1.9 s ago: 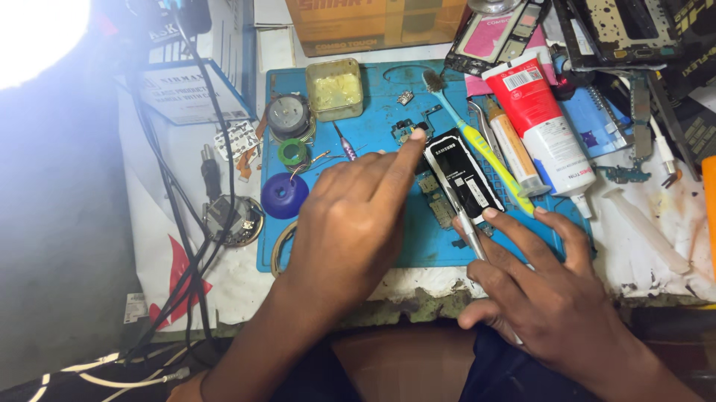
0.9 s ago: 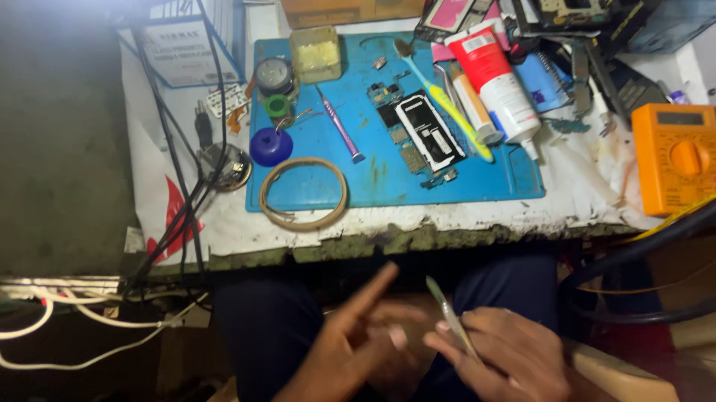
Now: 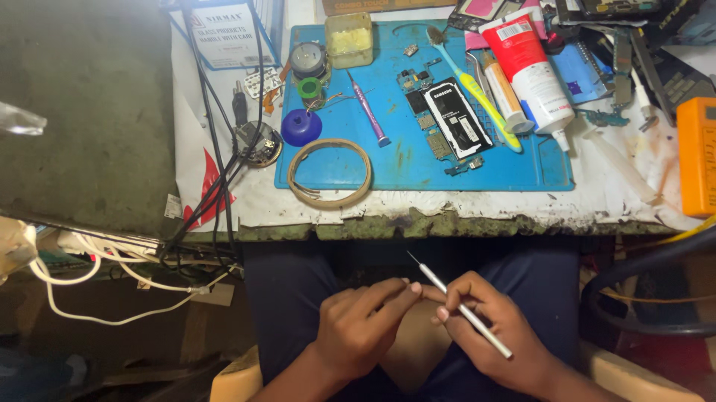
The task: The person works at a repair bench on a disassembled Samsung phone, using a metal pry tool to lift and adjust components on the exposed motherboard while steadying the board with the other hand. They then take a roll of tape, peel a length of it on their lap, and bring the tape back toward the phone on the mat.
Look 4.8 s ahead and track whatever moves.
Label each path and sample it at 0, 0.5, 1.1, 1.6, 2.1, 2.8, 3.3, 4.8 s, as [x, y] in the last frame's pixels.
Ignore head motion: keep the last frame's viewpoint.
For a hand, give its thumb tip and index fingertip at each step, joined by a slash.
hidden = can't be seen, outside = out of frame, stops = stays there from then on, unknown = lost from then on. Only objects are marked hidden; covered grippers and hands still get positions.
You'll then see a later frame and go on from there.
silver metal craft knife / pry tool: [463, 309] [469, 289] [467, 279] [521, 173] [497, 143] [477, 125] [486, 123] [564, 285]
Samsung phone motherboard with black battery: [450, 121] [450, 121] [450, 121] [450, 121] [444, 124] [439, 111] [448, 118] [409, 167]
left hand: [401, 302]/[415, 286] [400, 289]/[402, 276] [409, 310]/[392, 301] [410, 143]/[449, 110] [417, 74]/[440, 43] [433, 51]/[433, 40] [407, 117]/[445, 88] [421, 129]/[419, 129]
right hand: [447, 318]/[450, 313] [449, 298]/[451, 285] [443, 321]/[451, 295] [489, 192]/[493, 173] [451, 178]/[471, 145] [433, 150]/[456, 118] [438, 142]/[462, 114] [527, 308]/[505, 270]

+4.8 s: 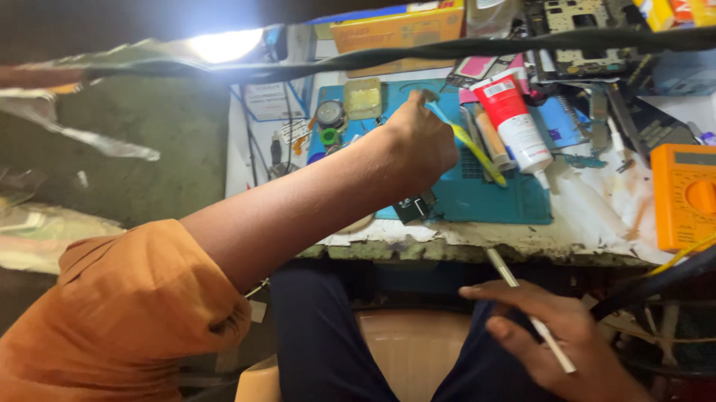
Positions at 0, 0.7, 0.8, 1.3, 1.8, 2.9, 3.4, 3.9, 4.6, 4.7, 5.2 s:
silver metal craft knife / pry tool: [528, 308] [527, 315] [527, 316] [522, 314] [537, 295] [481, 220] [475, 216] [480, 214] [485, 213] [487, 212] [493, 223]
Samsung phone motherboard with black battery: [413, 201] hidden hidden hidden [429, 198] [429, 181] stops
right hand: [495, 327]/[478, 292] [496, 343]/[478, 298] [496, 346]/[478, 299] [490, 345]/[475, 300] [538, 322]/[503, 267] [484, 232]/[468, 211] [479, 230]/[462, 210] [482, 223]/[466, 205] [484, 221]/[471, 204] [484, 220]/[473, 202] [487, 222]/[478, 209]

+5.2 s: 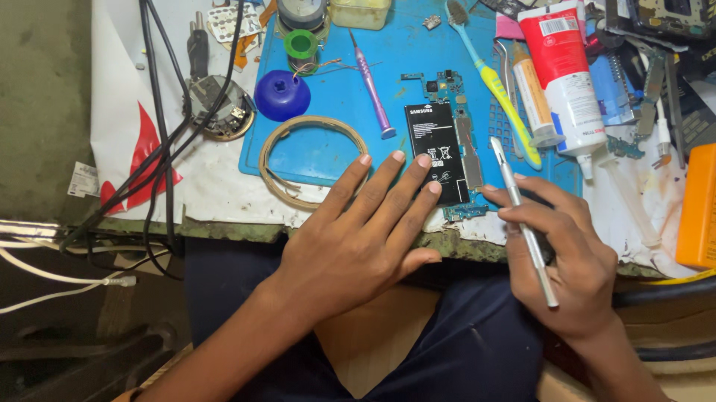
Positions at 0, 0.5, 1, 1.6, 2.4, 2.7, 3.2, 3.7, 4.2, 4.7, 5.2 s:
silver metal craft knife / pry tool: [524, 223] [513, 213] [501, 217] [515, 219] [517, 217] [517, 219] [516, 219] [526, 218] [523, 223] [519, 222] [558, 232]
Samsung phone motherboard with black battery: [442, 150] [442, 150] [442, 150] [440, 134] [444, 130] [441, 131] [437, 138] stops
left hand: [435, 257]/[431, 184] [436, 258]/[429, 182] [436, 257]/[428, 181] [470, 256]/[461, 165] [432, 198]/[468, 146] [441, 207]/[454, 164] [459, 269]/[463, 163] [466, 265]/[469, 160] [468, 260]/[472, 159] [469, 252]/[471, 157] [470, 253]/[469, 158]
right hand: [510, 219]/[510, 204] [497, 215]/[497, 198] [489, 224]/[486, 204] [501, 226]/[502, 203] [499, 226]/[500, 204] [501, 227]/[501, 203] [502, 231]/[500, 205] [510, 227]/[510, 201] [506, 228]/[511, 205] [503, 226]/[506, 205] [537, 239]/[537, 203]

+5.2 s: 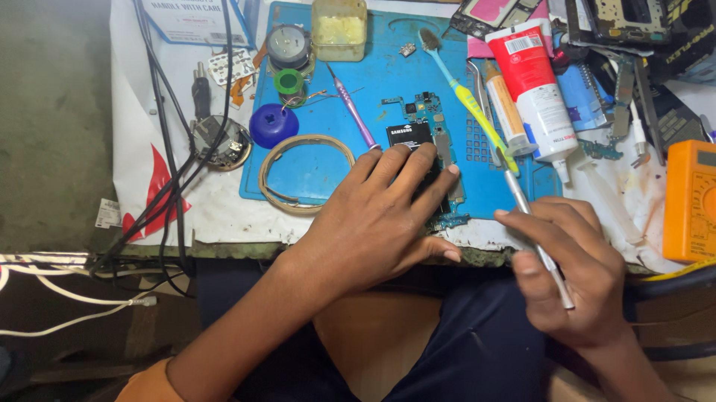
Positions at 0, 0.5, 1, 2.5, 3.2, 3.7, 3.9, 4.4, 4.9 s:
silver metal craft knife / pry tool: [535, 234] [512, 204] [503, 201] [509, 219] stops
thin beige tape roll: [307, 174] [307, 174] [315, 176] [422, 367] [431, 390] [433, 370] [435, 375] [425, 380] [429, 373]
left hand: [455, 259]/[447, 171] [259, 207]/[301, 152] [264, 224]/[295, 203] [406, 334]/[417, 328] [406, 367]/[417, 338] [421, 355]/[434, 346] [411, 364]/[407, 315] [396, 346]/[402, 323] [409, 344]/[420, 338]
right hand: [517, 242]/[513, 208] [508, 228]/[516, 217] [509, 225]/[513, 206] outside/[415, 399] outside/[425, 390] outside/[428, 393] outside/[428, 387] outside outside

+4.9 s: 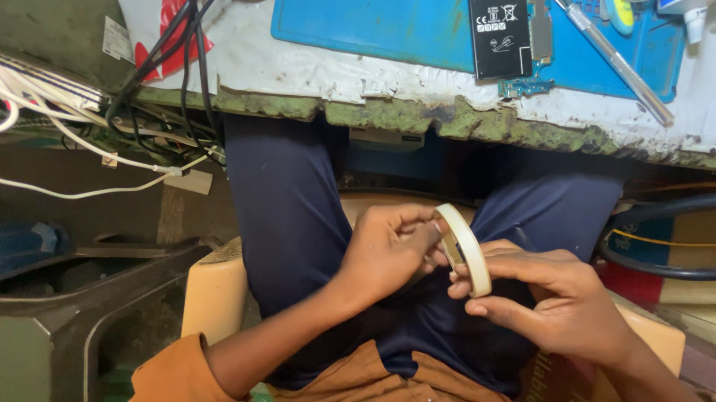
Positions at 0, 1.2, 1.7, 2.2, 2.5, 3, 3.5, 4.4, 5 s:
left hand: [443, 226]/[454, 223] [426, 214]/[433, 198] [431, 234]/[447, 200] [424, 226]/[438, 199] [432, 225]/[441, 208] [440, 224]/[449, 229] [428, 240]/[448, 201] [424, 217]/[435, 197] [424, 220]/[437, 198]
right hand: [474, 307]/[467, 282] [481, 294]/[460, 238] [477, 287]/[461, 236] [482, 293]/[459, 243] [482, 288]/[462, 241] [483, 284]/[463, 234] [478, 283]/[460, 236] [485, 289]/[466, 227] [483, 295]/[465, 235]

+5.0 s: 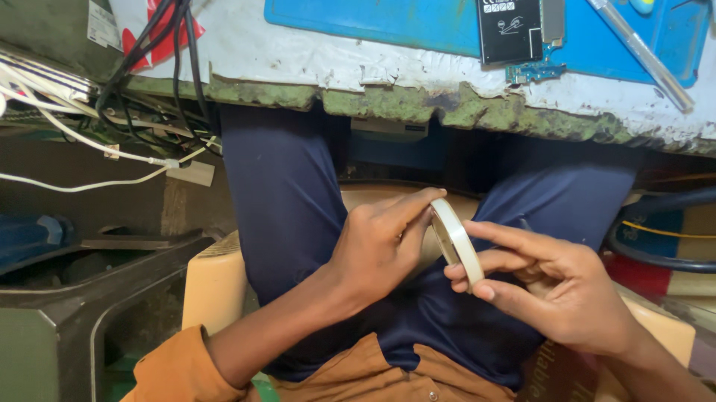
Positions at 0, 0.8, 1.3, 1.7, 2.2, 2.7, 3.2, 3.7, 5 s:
thin beige tape roll: [456, 243] [461, 242] [456, 237] [461, 241] [480, 293] [517, 368] outside outside outside
left hand: [426, 213]/[440, 190] [443, 223]/[454, 224] [449, 244]/[451, 256] [448, 235]/[445, 204] [476, 309]/[507, 277] unknown
right hand: [487, 290]/[469, 228] [488, 286]/[471, 215] [479, 276]/[466, 205] [483, 266]/[467, 205] [497, 290]/[493, 210] [527, 326]/[556, 228] outside outside/[581, 386] outside/[534, 360]

